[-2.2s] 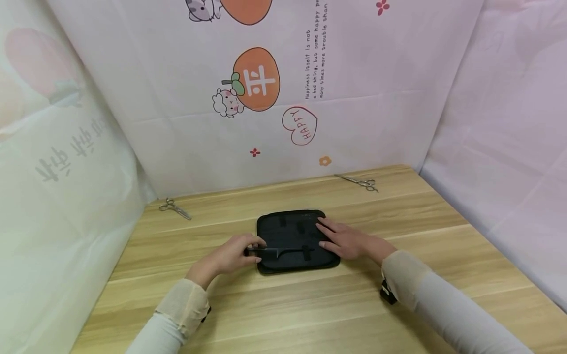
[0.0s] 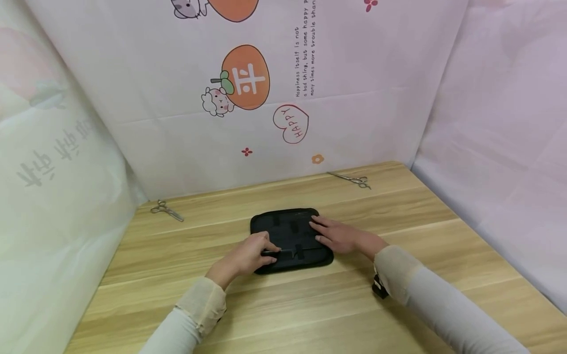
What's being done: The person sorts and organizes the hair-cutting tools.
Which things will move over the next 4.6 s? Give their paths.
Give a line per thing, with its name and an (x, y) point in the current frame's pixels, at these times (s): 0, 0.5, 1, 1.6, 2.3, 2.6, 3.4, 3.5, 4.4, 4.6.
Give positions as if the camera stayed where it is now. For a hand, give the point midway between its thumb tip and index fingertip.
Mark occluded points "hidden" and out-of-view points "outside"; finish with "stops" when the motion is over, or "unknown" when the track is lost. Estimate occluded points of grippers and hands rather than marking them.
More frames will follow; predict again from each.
left hand: (283, 256) (284, 256) (285, 256) (278, 255) (268, 253) (269, 254) (269, 257) (269, 259) (269, 257) (265, 253)

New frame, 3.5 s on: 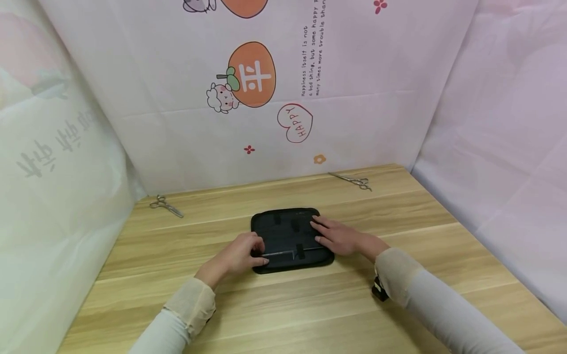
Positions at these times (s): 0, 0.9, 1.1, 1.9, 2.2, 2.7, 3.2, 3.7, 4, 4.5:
left hand: (271, 257) (271, 256) (267, 252) (231, 230) (221, 226) (208, 218) (195, 213) (190, 210) (187, 212) (184, 215)

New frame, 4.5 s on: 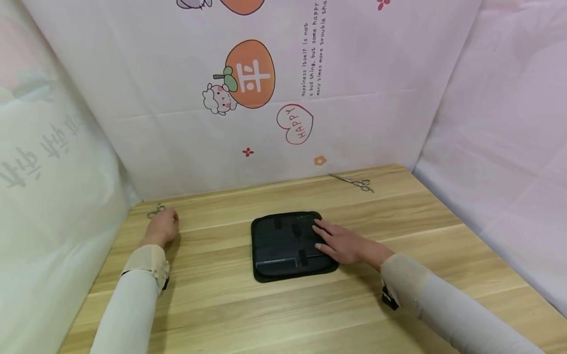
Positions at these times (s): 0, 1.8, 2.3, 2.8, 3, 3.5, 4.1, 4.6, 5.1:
silver hair scissors: (161, 210) hidden hidden (183, 221) (187, 218) (202, 208) (223, 205) (240, 208) (252, 213)

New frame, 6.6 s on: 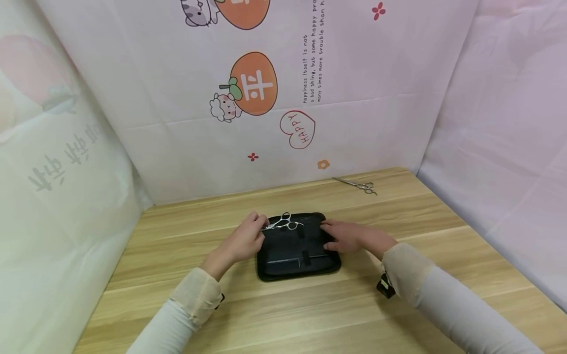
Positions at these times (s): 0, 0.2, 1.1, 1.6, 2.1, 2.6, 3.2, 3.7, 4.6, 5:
silver hair scissors: (276, 224) (279, 225) (293, 229) (298, 234) (301, 236) (301, 234) (309, 231) (315, 227) (321, 224) (323, 224)
left hand: (271, 229) (273, 229) (288, 234) (295, 236) (299, 238) (300, 237) (290, 236) (279, 240) (279, 254) (279, 256)
right hand: (327, 236) (326, 233) (310, 228) (310, 234) (313, 238) (314, 236) (323, 232) (330, 228) (336, 226) (337, 225)

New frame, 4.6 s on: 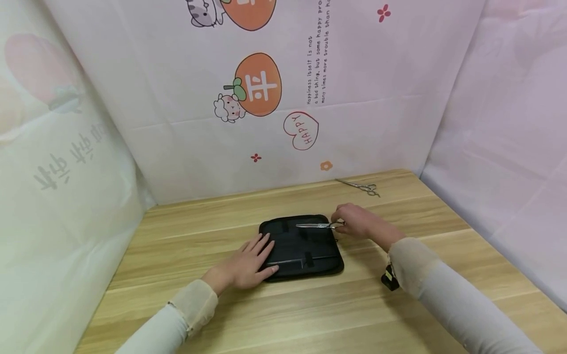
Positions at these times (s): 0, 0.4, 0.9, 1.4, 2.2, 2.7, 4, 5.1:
silver hair scissors: (324, 225) (326, 225) (323, 224) (319, 222) (318, 223) (313, 223) (311, 223) (307, 225)
right hand: (339, 227) (340, 227) (337, 226) (333, 223) (332, 223) (328, 222) (325, 221) (321, 224)

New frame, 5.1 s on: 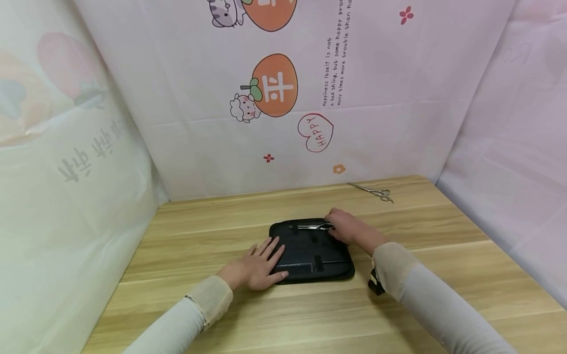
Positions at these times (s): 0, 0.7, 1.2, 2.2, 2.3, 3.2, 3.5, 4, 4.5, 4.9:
silver hair scissors: (318, 227) (316, 228) (315, 228) (313, 227) (312, 228) (308, 227) stops
right hand: (333, 227) (330, 230) (328, 229) (327, 229) (326, 229) (321, 228) stops

